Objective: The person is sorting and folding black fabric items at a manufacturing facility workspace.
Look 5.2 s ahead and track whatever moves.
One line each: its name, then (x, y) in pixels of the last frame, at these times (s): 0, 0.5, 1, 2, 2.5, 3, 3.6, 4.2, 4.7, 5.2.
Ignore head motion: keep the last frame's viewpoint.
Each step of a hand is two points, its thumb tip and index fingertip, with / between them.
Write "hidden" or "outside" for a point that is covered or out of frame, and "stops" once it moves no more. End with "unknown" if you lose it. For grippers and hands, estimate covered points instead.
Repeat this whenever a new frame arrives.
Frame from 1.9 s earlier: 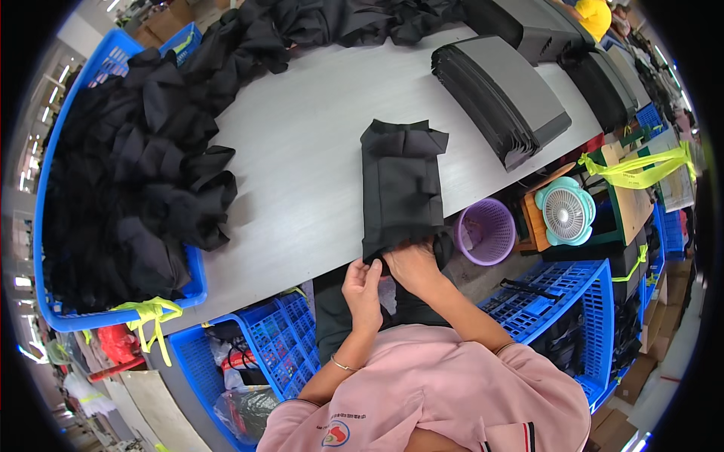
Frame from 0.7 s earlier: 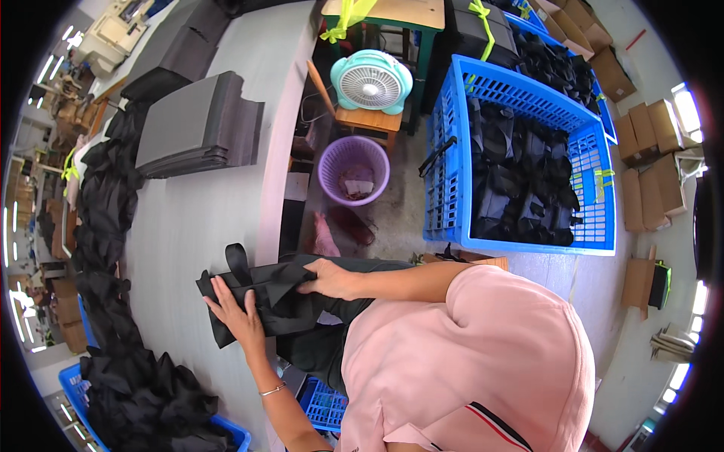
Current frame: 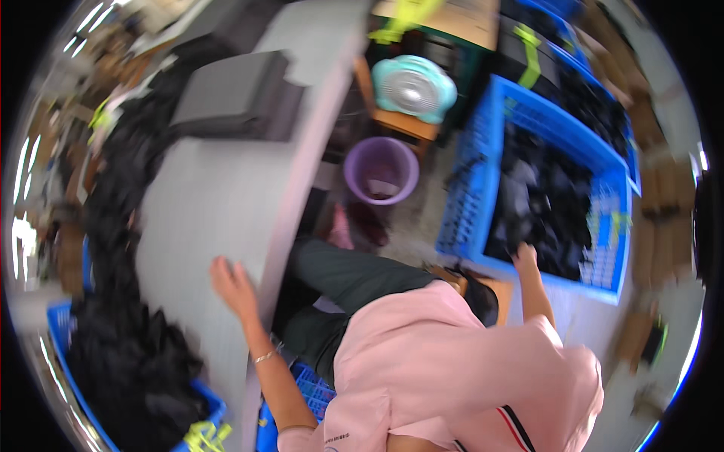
black fabric sleeve with loop: (184, 356) (184, 356) (189, 348) (239, 241) (272, 255) (287, 244) (304, 241) (262, 272) (266, 297) (291, 326)
left hand: (237, 266)/(221, 258) (194, 307)/(173, 313) (203, 335)/(178, 332) (248, 280)/(239, 273) (311, 293)/(306, 288) (332, 298)/(328, 291) (327, 303)/(325, 299) (206, 272)/(213, 266) (213, 287)/(218, 285) (224, 309)/(232, 307)
right hand: (516, 241)/(520, 238) (484, 202)/(496, 183) (336, 245)/(322, 229) (282, 275)/(271, 271) (279, 279)/(264, 271) (289, 267)/(272, 254) (258, 228)/(254, 226) (266, 315)/(273, 313) (270, 287)/(254, 255) (266, 304)/(261, 313)

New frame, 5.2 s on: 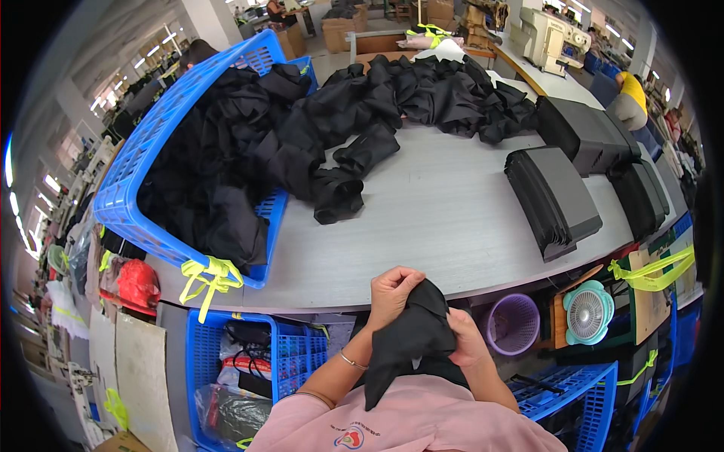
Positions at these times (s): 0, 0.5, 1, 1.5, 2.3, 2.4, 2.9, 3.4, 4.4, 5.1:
black fabric sleeve with loop: (409, 333) (445, 340) (388, 334) (412, 318) (421, 311) (437, 318) (417, 290) (438, 239) (466, 239) (443, 222)
left hand: (416, 272)/(420, 279) (459, 326)/(463, 310) (390, 252)/(405, 245) (420, 312)/(421, 293) (438, 332)/(443, 308) (438, 346)/(443, 322) (421, 322)/(423, 298) (400, 296)/(406, 291) (452, 258)/(455, 257) (412, 254)/(405, 245)
right hand: (449, 314)/(433, 310) (393, 323)/(390, 320) (441, 325)/(440, 323) (471, 292)/(459, 291) (454, 294)/(479, 273) (457, 293)/(479, 273) (466, 314)/(470, 315) (493, 243)/(494, 233) (457, 287)/(457, 279) (477, 265)/(484, 261)

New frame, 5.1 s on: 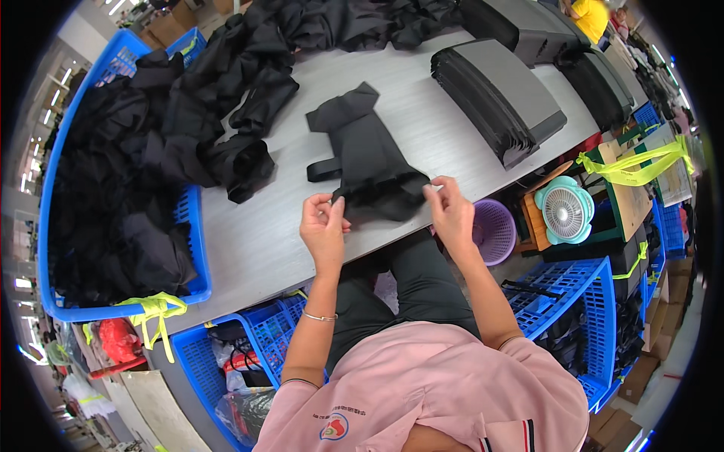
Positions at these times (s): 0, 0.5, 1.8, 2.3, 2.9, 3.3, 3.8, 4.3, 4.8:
black fabric sleeve with loop: (368, 156) (364, 154) (355, 151) (355, 151) (355, 151) (355, 151) (355, 151) (387, 144) (415, 181)
gray stiffener sheet: (510, 85) (510, 85) (508, 74) (471, 172) (440, 266) (417, 263) (414, 228) (404, 219) hidden
left hand: (343, 204)/(332, 196) (358, 200)/(339, 181) (402, 198)/(391, 157) (415, 232)/(436, 222) (437, 266)/(463, 243) (430, 268)/(430, 243) (378, 225)/(365, 206) (381, 210)/(402, 180) (409, 273)/(418, 236)
right hand: (424, 193)/(432, 186) (406, 190)/(413, 183) (512, 109)/(514, 106) (473, 239)/(474, 217) (456, 313)/(456, 300) (446, 307)/(447, 294) (437, 272)/(435, 246) (424, 260)/(422, 225) (423, 229)/(421, 212)

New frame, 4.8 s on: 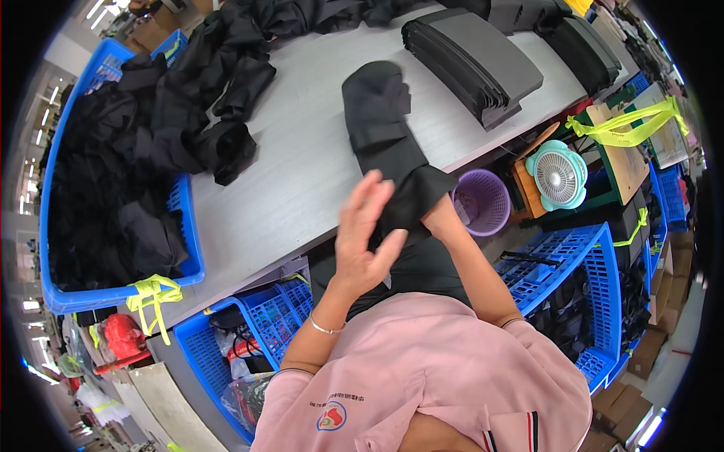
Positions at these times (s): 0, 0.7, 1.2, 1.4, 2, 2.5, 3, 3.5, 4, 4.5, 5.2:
black fabric sleeve with loop: (390, 147) (406, 152) (403, 153) (401, 152) (374, 158) (382, 151) (381, 167) (365, 213) (386, 239) (384, 240) (379, 234)
left hand: (386, 234)/(388, 193) (387, 221)/(389, 187) (396, 224)/(391, 191) (391, 221)/(387, 190) (344, 228)/(340, 209) (378, 233)/(382, 223) (360, 237)/(348, 225) (351, 234)/(352, 222) (366, 253)/(369, 238) (370, 245)/(370, 231) (359, 240)/(362, 229)
right hand: (403, 193)/(400, 177) (426, 184)/(409, 174) (421, 181)/(407, 176) (419, 179)/(406, 174) (381, 209)/(374, 195) (377, 227)/(377, 217) (367, 231)/(374, 225) (379, 279)/(379, 271) (416, 244)/(406, 231) (398, 229)/(410, 228) (437, 192)/(435, 165)

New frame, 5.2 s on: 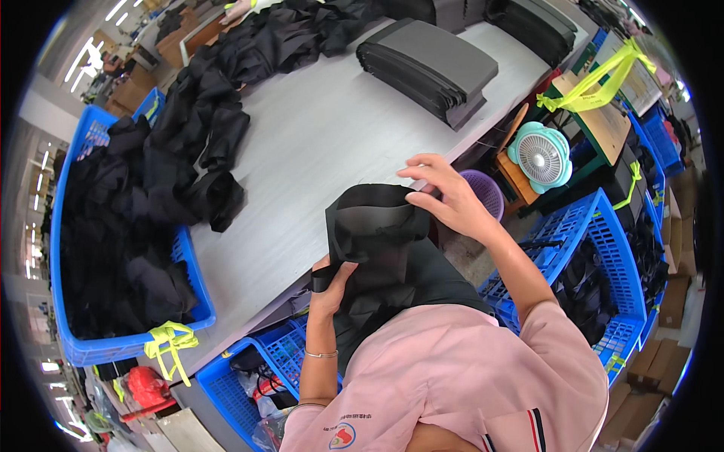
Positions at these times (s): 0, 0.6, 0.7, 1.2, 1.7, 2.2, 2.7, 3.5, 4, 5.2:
black fabric sleeve with loop: (373, 251) (378, 254) (373, 249) (405, 254) (501, 231) (607, 301) hidden hidden hidden hidden
black fabric sleeve with loop: (215, 200) (215, 200) (215, 200) (215, 200) (215, 200) (215, 200) (216, 199) (314, 204) (412, 236) (341, 203)
left hand: (355, 260)/(356, 249) (362, 259)/(363, 248) (358, 254)/(359, 243) (392, 253)/(384, 239) (469, 281)/(462, 245) (361, 249)/(358, 235) (215, 207)/(205, 197) (368, 238)/(367, 222) (423, 295)/(418, 272) (298, 190)/(309, 190)
right hand: (416, 200)/(409, 175) (428, 185)/(442, 180) (459, 161)/(469, 167) (435, 249)/(440, 236) (521, 272)/(523, 265) (593, 312)/(592, 311) (502, 227)/(502, 219) (348, 216)/(340, 213) (373, 184)/(354, 174) (343, 260)/(341, 251)

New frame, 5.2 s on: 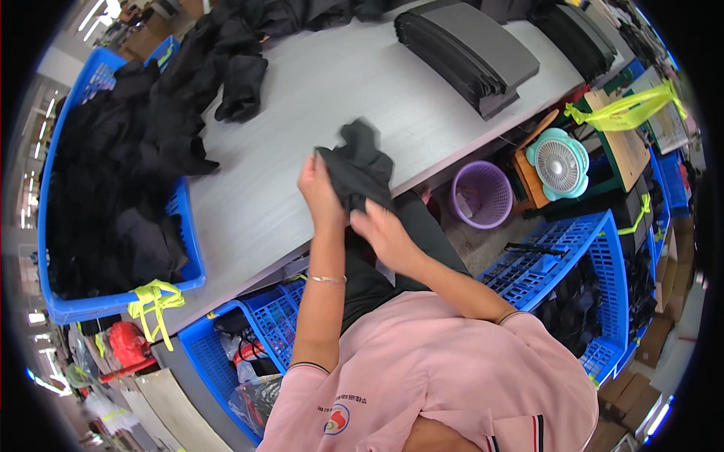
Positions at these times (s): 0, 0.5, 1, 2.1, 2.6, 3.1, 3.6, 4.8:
black fabric sleeve with loop: (359, 172) (375, 203) (381, 243) (343, 273) (350, 278) (344, 231) (352, 222) (366, 100)
left hand: (313, 152)/(324, 154) (363, 182)/(359, 185) (329, 190)/(365, 192) (377, 221)/(356, 186) (366, 268)/(363, 239) (359, 265)/(365, 242) (332, 236)/(344, 217) (355, 131)/(366, 125)
right hand: (353, 233)/(351, 224) (391, 192)/(402, 152) (400, 180)/(379, 201) (374, 236)/(381, 226) (403, 198)/(391, 210) (411, 206)/(420, 174) (400, 183)/(401, 179) (371, 152)/(371, 148)

